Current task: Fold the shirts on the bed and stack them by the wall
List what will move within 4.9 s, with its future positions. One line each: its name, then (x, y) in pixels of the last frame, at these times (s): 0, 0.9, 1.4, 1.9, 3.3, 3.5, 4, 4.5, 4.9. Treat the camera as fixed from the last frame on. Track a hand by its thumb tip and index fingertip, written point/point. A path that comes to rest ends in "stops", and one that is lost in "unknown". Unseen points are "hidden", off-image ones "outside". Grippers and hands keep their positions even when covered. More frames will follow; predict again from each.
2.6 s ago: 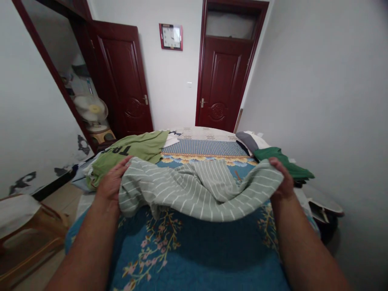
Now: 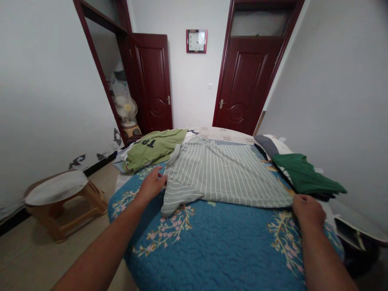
pale green striped polo shirt: (219, 173) (220, 174) (211, 169) (210, 172) (212, 175) stops
left hand: (167, 176)/(164, 168) (161, 162)/(161, 160) (183, 200)/(185, 188) (173, 202)/(168, 205) (195, 176)/(190, 166) (194, 174)/(187, 166) (186, 168)/(181, 162) (167, 159)/(166, 160) (165, 160)/(163, 155)
right hand: (298, 197)/(296, 197) (301, 203)/(300, 201) (297, 204)/(298, 203) (296, 209)/(295, 207) (266, 169)/(269, 168) (237, 170)/(236, 165) (252, 169)/(256, 167) unknown

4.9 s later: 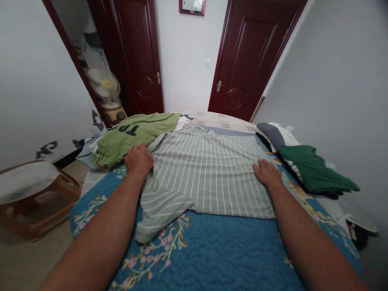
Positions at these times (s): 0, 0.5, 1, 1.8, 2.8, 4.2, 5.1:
pale green striped polo shirt: (212, 171) (213, 171) (216, 169) (216, 173) (213, 170) (206, 165) (208, 165)
left hand: (151, 153)/(149, 146) (192, 182)/(191, 166) (191, 175)/(191, 163) (191, 173)/(185, 157) (181, 166)/(175, 157) unknown
right hand: (255, 165)/(259, 161) (241, 168)/(241, 161) (205, 166)/(200, 159) (201, 143)/(207, 138) (183, 163)/(177, 157) (233, 163)/(236, 157) (310, 204)/(315, 209)

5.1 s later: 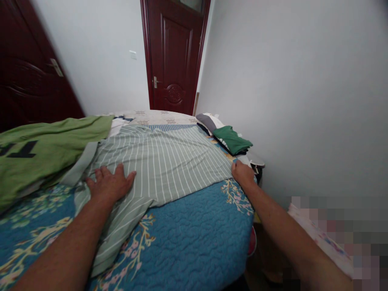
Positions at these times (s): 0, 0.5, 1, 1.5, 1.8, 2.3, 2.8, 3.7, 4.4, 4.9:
pale green striped polo shirt: (160, 163) (162, 162) (163, 164) (166, 166) (167, 165) (162, 167) (164, 167) (170, 166) (171, 166) (177, 164)
left hand: (133, 171)/(119, 166) (133, 172)/(120, 167) (142, 177)/(136, 165) (142, 178)/(134, 167) (143, 178)/(134, 167) (141, 178)/(133, 167) (142, 178)/(134, 167) (140, 197)/(136, 181) (104, 223)/(106, 212) (121, 183)/(119, 190)
right hand: (234, 163)/(237, 165) (238, 163)/(241, 166) (211, 161)/(212, 155) (209, 153)/(211, 149) (201, 157)/(199, 152) (192, 152)/(195, 147) (200, 145)/(204, 140) (224, 174)/(222, 166) (226, 174)/(223, 168) (167, 200)/(160, 185)

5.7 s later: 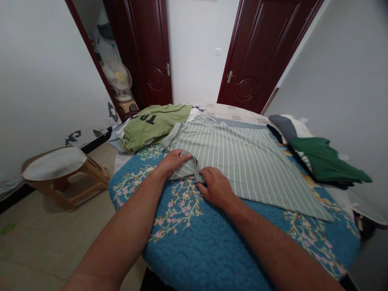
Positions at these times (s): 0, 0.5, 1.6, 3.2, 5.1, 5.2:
pale green striped polo shirt: (236, 156) (237, 154) (229, 151) (232, 144) (226, 159) (225, 160)
left hand: (193, 155)/(189, 159) (192, 155)/(191, 158) (201, 158)/(198, 158) (199, 118)/(195, 124) (154, 172)/(152, 171) (154, 169)/(152, 168)
right hand: (197, 183)/(198, 176) (215, 167)/(211, 170) (212, 184)/(210, 168) (286, 154)/(286, 157) (304, 178)/(303, 180) (303, 178)/(303, 180)

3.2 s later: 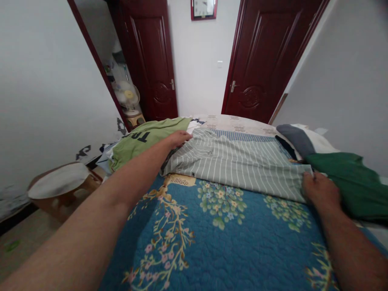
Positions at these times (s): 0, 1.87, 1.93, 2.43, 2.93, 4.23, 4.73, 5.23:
pale green striped polo shirt: (234, 162) (225, 183) (223, 185) (230, 183) (230, 183) (227, 182) (226, 185) (223, 186)
left hand: (194, 134)/(191, 140) (139, 200)/(140, 197) (140, 197)/(139, 193) (177, 171)/(177, 167) (176, 169)/(178, 161) (179, 172)/(178, 161) (171, 179)/(173, 167) (160, 181)/(165, 177)
right hand: (305, 174)/(306, 178) (335, 213)/(334, 213) stops

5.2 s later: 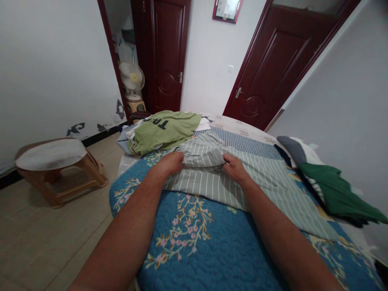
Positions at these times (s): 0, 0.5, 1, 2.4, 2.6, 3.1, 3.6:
pale green striped polo shirt: (238, 178) (237, 178) (237, 175) (227, 170) (227, 170) (228, 170) (223, 169)
left hand: (179, 167)/(182, 164) (177, 172)/(182, 170) (178, 173)/(181, 177) (201, 168)/(198, 170) (202, 169)/(198, 169) (222, 168)/(219, 164) (240, 186)/(240, 176)
right hand: (223, 166)/(220, 166) (225, 181)/(217, 177) (226, 181)/(218, 179) (222, 177)/(219, 174) (239, 178)/(233, 174) (298, 187)/(294, 185) (286, 183)/(287, 181)

